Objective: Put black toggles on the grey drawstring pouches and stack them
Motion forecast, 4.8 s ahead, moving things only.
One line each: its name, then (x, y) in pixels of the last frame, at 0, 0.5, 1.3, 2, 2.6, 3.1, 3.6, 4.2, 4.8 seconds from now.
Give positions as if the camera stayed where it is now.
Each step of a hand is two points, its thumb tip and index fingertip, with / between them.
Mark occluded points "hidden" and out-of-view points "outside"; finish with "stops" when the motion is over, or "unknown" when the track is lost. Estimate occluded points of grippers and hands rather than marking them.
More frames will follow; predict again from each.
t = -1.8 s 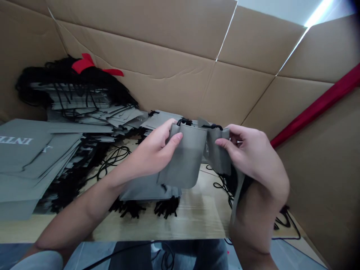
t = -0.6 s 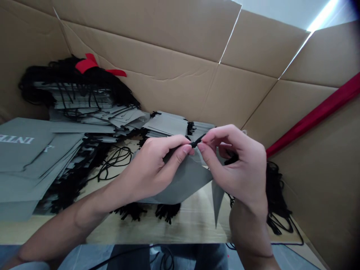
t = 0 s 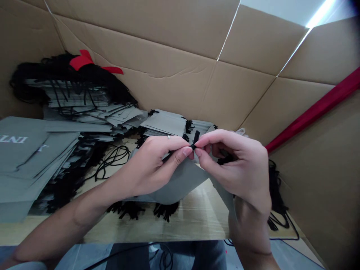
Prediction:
grey INTEX drawstring pouch: (177, 180) (166, 187) (166, 194) (164, 186) (167, 186) (167, 187) (171, 181) (164, 193) (164, 195)
grey INTEX drawstring pouch: (224, 194) (231, 195) (226, 198) (225, 194) (228, 196) (223, 195) (224, 196) (227, 197) (220, 189)
left hand: (191, 150)/(187, 165) (186, 160)/(191, 160) (178, 166)/(182, 168) (179, 157)/(182, 158) (178, 155)/(181, 159) (180, 154)/(183, 155) (189, 152)/(190, 154) (184, 161)/(181, 173) (188, 159)/(187, 162)
right hand: (199, 149)/(197, 150) (195, 160)/(196, 158) (192, 165)/(191, 167) (191, 158)/(188, 158) (191, 156)/(189, 157) (193, 152)/(192, 150) (199, 149)/(199, 141) (191, 169)/(195, 168) (191, 159)/(196, 155)

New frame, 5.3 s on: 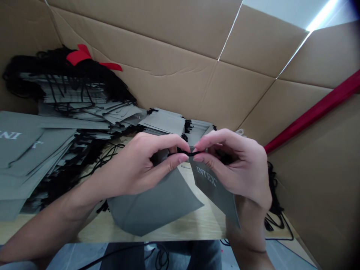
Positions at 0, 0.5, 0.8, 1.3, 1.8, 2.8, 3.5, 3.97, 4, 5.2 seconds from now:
grey INTEX drawstring pouch: (156, 200) (178, 185) (181, 183) (181, 191) (202, 208) (166, 201) (159, 196) (149, 199) (149, 199) (158, 195)
grey INTEX drawstring pouch: (217, 189) (228, 200) (228, 204) (222, 200) (223, 200) (227, 200) (220, 196) (216, 193) (216, 193) (216, 201)
left hand: (188, 158)/(190, 158) (190, 153)/(189, 154) (189, 152)/(193, 152) (183, 156)/(187, 159) (179, 152)/(180, 153) (186, 155)/(186, 164) (178, 158)/(180, 171) (180, 157)/(182, 162) (179, 157)/(181, 162) (185, 164)/(183, 161)
right hand: (192, 155)/(196, 152) (193, 154)/(202, 158) (196, 153)/(194, 152) (194, 153)/(191, 154) (192, 151)/(191, 149) (192, 165)/(192, 149) (189, 167)/(193, 164) (190, 159)/(193, 153) (191, 158)/(195, 153) (190, 157)/(190, 158)

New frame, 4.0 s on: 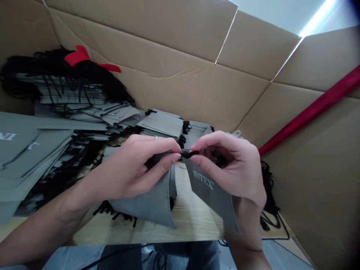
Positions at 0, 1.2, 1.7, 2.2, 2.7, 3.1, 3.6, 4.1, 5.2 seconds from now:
grey INTEX drawstring pouch: (147, 200) (156, 196) (163, 198) (161, 200) (167, 193) (162, 201) (179, 193) (160, 199) (160, 225)
grey INTEX drawstring pouch: (213, 192) (213, 200) (212, 201) (214, 200) (214, 195) (212, 196) (214, 200) (216, 198) (201, 186)
left hand: (177, 157)/(179, 163) (182, 164)/(180, 161) (179, 160)/(177, 170) (177, 157)/(177, 168) (172, 155)/(173, 172) (177, 157)/(168, 171) (177, 159)/(181, 162) (178, 158)/(182, 163) (197, 163)/(196, 163)
right hand: (189, 158)/(192, 153) (187, 157)/(188, 158) (187, 158)/(190, 161) (192, 158)/(195, 150) (185, 165)/(192, 163) (183, 165)/(188, 158) (185, 161)/(182, 157) (183, 161)/(184, 162) (222, 126)/(215, 131)

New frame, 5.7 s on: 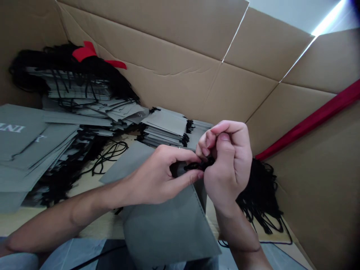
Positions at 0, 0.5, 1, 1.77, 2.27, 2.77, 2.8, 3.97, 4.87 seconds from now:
grey INTEX drawstring pouch: (169, 221) (156, 221) (147, 221) (140, 224) (98, 217) (146, 196) (149, 189) (180, 177) (170, 188)
grey INTEX drawstring pouch: (201, 192) (198, 176) (196, 176) (193, 185) (201, 205) (217, 197) (216, 197) (205, 194) (199, 199)
left hand: (201, 172)/(203, 174) (192, 157)/(192, 161) (192, 151)/(188, 162) (192, 152)/(187, 167) unknown
right hand: (221, 132)/(215, 135) (199, 157)/(190, 142) (197, 155)/(204, 148) (199, 159)/(201, 147) (169, 176)/(167, 160) (193, 157)/(195, 160) (194, 155)/(197, 158) (197, 148)/(198, 149) (193, 158)/(190, 159)

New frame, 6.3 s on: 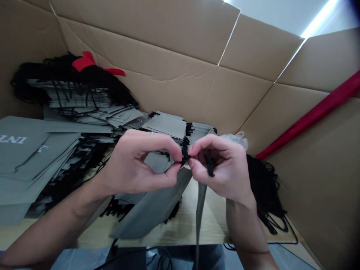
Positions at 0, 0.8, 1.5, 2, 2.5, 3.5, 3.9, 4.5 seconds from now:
grey INTEX drawstring pouch: (153, 204) (163, 189) (168, 192) (170, 188) (179, 179) (179, 182) (180, 185) (178, 200)
grey INTEX drawstring pouch: (201, 206) (191, 194) (192, 187) (190, 192) (216, 203) (211, 207) (206, 209) (221, 219)
left hand: (179, 163)/(182, 164) (180, 156)/(184, 157) (180, 157)/(181, 156) (189, 162)/(186, 153) (191, 157)/(195, 148) (194, 158)/(183, 141) (189, 160)/(193, 164) (199, 168)/(194, 174)
right hand: (190, 161)/(191, 157) (193, 154)/(192, 156) (193, 152)/(192, 157) (192, 155)/(193, 159) (193, 152)/(195, 153) (189, 164)/(188, 153) (189, 166)/(190, 157) (193, 174)/(197, 164)

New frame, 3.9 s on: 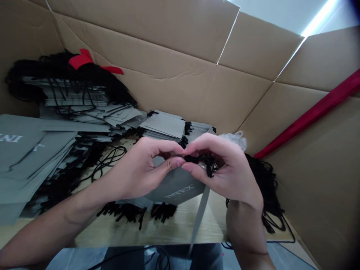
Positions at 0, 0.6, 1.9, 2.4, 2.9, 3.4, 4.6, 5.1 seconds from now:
grey INTEX drawstring pouch: (175, 184) (173, 200) (177, 211) (174, 216) (184, 228) (185, 235) (171, 221) (172, 223)
grey INTEX drawstring pouch: (201, 208) (217, 219) (200, 188) (200, 198) (199, 201) (200, 195) (201, 184) (204, 185)
left hand: (185, 159)/(190, 163) (195, 167)/(190, 174) (190, 157)/(190, 152) (180, 164)/(189, 165) (180, 169)/(183, 168) (182, 168)/(184, 168) (186, 165)/(189, 158) (186, 165)/(187, 159)
right hand: (186, 165)/(186, 156) (189, 173)/(193, 163) (191, 158)/(196, 153) (196, 160)/(194, 162) (194, 168)/(192, 169) (193, 166)/(194, 162) (196, 163)/(200, 159) (195, 158)/(197, 155)

